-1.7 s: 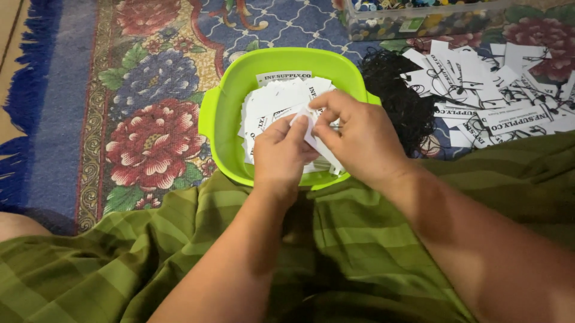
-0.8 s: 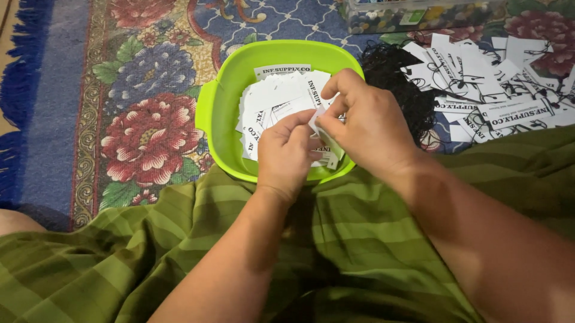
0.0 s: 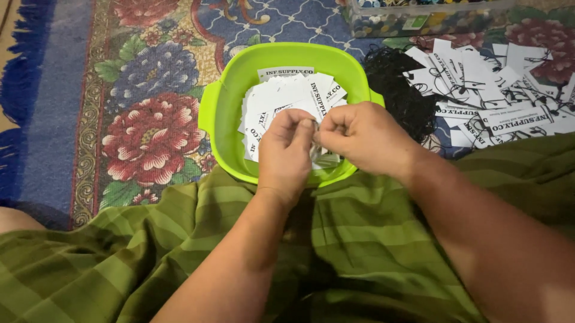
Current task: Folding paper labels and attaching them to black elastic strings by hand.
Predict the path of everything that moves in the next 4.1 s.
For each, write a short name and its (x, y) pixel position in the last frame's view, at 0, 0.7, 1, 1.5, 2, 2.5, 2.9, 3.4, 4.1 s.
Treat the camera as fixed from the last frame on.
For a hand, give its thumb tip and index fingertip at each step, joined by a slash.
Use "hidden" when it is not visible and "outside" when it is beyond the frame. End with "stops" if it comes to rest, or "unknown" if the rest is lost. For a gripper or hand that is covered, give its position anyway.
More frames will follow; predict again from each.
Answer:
white printed paper label: (318, 148) (298, 146) (304, 147) (305, 151) (304, 146) (308, 145) (309, 150) (321, 141) (305, 149)
black elastic string: (317, 127) (343, 105) (340, 134) (312, 122) (305, 120) (311, 121) (315, 120) (323, 115) (307, 123)
left hand: (303, 123)/(313, 123) (287, 112)/(293, 107) (304, 121)/(312, 118) (298, 117)/(303, 120) (298, 121)/(304, 111) (320, 126)/(316, 113) (306, 119)/(303, 115) (314, 122)/(313, 116) (317, 124)/(307, 117)
right hand: (323, 139)/(326, 145) (399, 90)/(397, 101) (361, 92)/(364, 61) (314, 131)/(308, 120) (322, 130)/(320, 132) (322, 131)/(314, 134) (314, 124)/(315, 126) (336, 115)/(334, 114) (328, 125)/(328, 133)

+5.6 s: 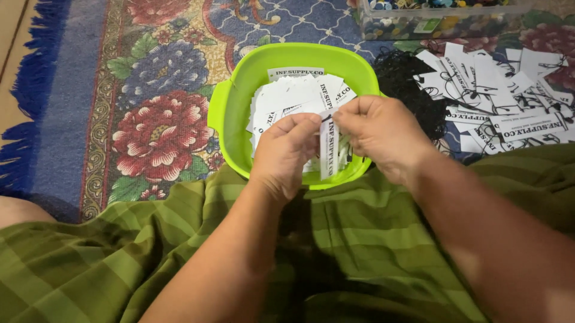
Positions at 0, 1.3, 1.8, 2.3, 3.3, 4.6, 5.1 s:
white printed paper label: (329, 145) (316, 147) (323, 144) (321, 145) (327, 137) hidden hidden
left hand: (318, 119)/(317, 119) (316, 120)/(312, 120) (325, 122)/(323, 122) (311, 123)/(319, 128) (321, 112)/(312, 114) (327, 132)/(321, 127) (323, 133)/(323, 128)
right hand: (334, 119)/(335, 119) (332, 127)/(335, 131) (335, 119)/(332, 124) (326, 122)/(327, 127) (340, 119)/(334, 117) (421, 79)/(415, 81) (437, 70)/(434, 57)

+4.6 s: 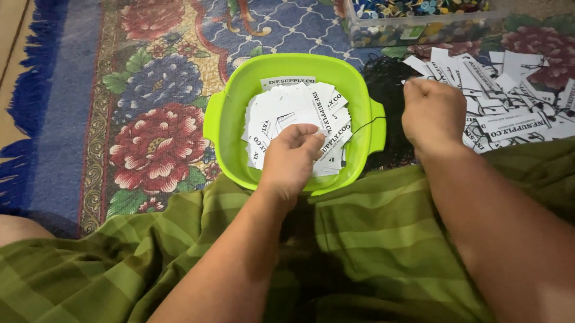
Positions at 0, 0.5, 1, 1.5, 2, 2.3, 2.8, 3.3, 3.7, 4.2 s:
black elastic string: (359, 127) (360, 127) (333, 138) (330, 137) (335, 144) (319, 136) (322, 131) (324, 134) (324, 128) (323, 121)
left hand: (321, 138)/(316, 133) (317, 138)/(318, 134) (327, 149)/(323, 123) (327, 142)/(327, 142) (326, 143)/(325, 139) (312, 137)/(315, 132) (317, 137)/(314, 131) (324, 147)/(324, 144) (324, 141)/(320, 141) (306, 136)/(306, 139)
right hand: (412, 83)/(406, 85) (425, 74)/(422, 62) (338, 121)/(324, 111) (335, 131)/(318, 122) (337, 118)/(328, 88) (316, 156)/(307, 125) (333, 131)/(328, 127) (333, 127)/(324, 125) (335, 118)/(328, 116) (345, 105)/(339, 105)

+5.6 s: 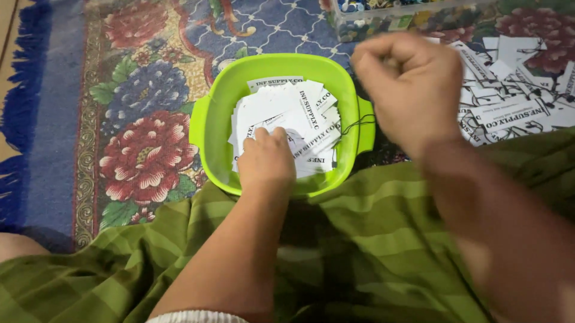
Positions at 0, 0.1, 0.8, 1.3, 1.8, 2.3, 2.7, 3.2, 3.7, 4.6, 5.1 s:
white printed paper label: hidden hidden (294, 136) (300, 129) (269, 111) (276, 101) (270, 105) (277, 107) (288, 118) (283, 130) (285, 152)
black elastic string: (358, 121) (347, 122) (327, 127) (326, 126) (304, 127) (294, 132) (291, 140) (292, 146) (294, 139) (293, 137) (298, 140)
left hand: (279, 148)/(277, 145) (284, 151)/(283, 150) (301, 163)/(271, 155) (304, 156)/(296, 160) (286, 131)/(294, 133) (285, 126)/(287, 139) (277, 125)/(284, 139) (289, 138)/(292, 138) (290, 140)/(296, 148) (286, 138)/(293, 145) (282, 140)/(291, 146)
right hand: (362, 57)/(357, 54) (344, 83)/(339, 82) (318, 134)/(312, 132) (313, 130)/(308, 125) (307, 133)/(302, 136) (297, 137)/(304, 142) (294, 144)/(305, 149) (304, 140)/(305, 143) (305, 138)/(300, 143) (306, 139)/(298, 148) (294, 148)/(290, 144)

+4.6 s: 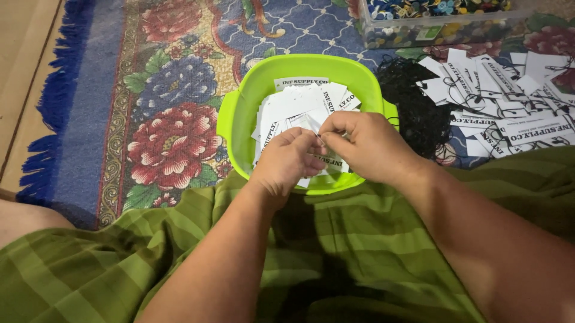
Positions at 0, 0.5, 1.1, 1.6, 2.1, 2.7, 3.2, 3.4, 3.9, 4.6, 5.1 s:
white printed paper label: (310, 128) (311, 150) (310, 152) (312, 133) (324, 155) (308, 151) (330, 160) (331, 159) (315, 155) stops
black elastic string: (320, 135) (325, 139) (314, 123) (323, 105) (317, 117) (340, 121) (325, 126) (322, 131) (331, 132) (322, 127) (316, 130)
left hand: (312, 136)/(318, 144) (309, 138)/(317, 144) (315, 132)/(318, 133) (326, 126)/(328, 122) (327, 120)/(329, 113) (287, 117)/(296, 120) (331, 142)/(330, 146) (330, 142)/(330, 148) (302, 121)/(306, 126) (304, 121)/(307, 128) (307, 122)/(309, 127)
right hand: (333, 139)/(324, 147) (321, 146)/(317, 142) (320, 126)/(315, 128) (324, 115)/(320, 115) (323, 120)/(319, 119) (374, 109)/(374, 108) (333, 130)/(327, 128) (337, 131)/(332, 143) (355, 80)/(359, 88) (339, 124)/(337, 95) (329, 137)/(326, 135)

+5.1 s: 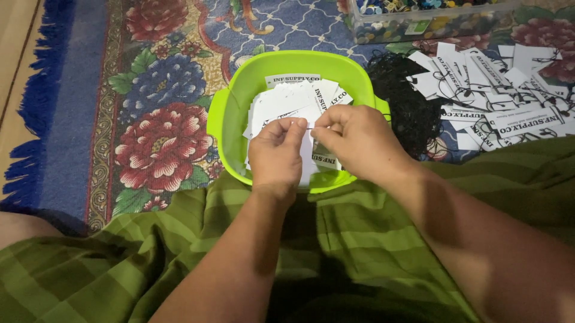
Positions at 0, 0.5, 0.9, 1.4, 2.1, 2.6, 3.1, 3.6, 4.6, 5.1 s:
white printed paper label: (306, 157) (307, 150) (313, 151) (311, 140) (312, 126) (308, 140) (309, 149) (312, 145) (309, 145) (318, 153)
black elastic string: (310, 129) (319, 123) (312, 124) (313, 112) (313, 118) (307, 109) (309, 113) (302, 113) (314, 117) (315, 120)
left hand: (300, 121)/(303, 126) (313, 115)/(311, 120) (298, 118)/(310, 122) (310, 117)/(309, 111) (304, 126)/(305, 119) (305, 114)/(304, 112) (302, 116)/(313, 123) (299, 115)/(306, 117) (311, 112)/(315, 120) (306, 120)/(317, 134)
right hand: (323, 135)/(320, 134) (319, 135)/(314, 130) (324, 130)/(323, 125) (326, 128)/(319, 128) (327, 121)/(327, 112) (320, 129)/(315, 134) (324, 120)/(318, 122) (316, 126)/(310, 128) (315, 131)/(312, 132) (324, 128)/(323, 127)

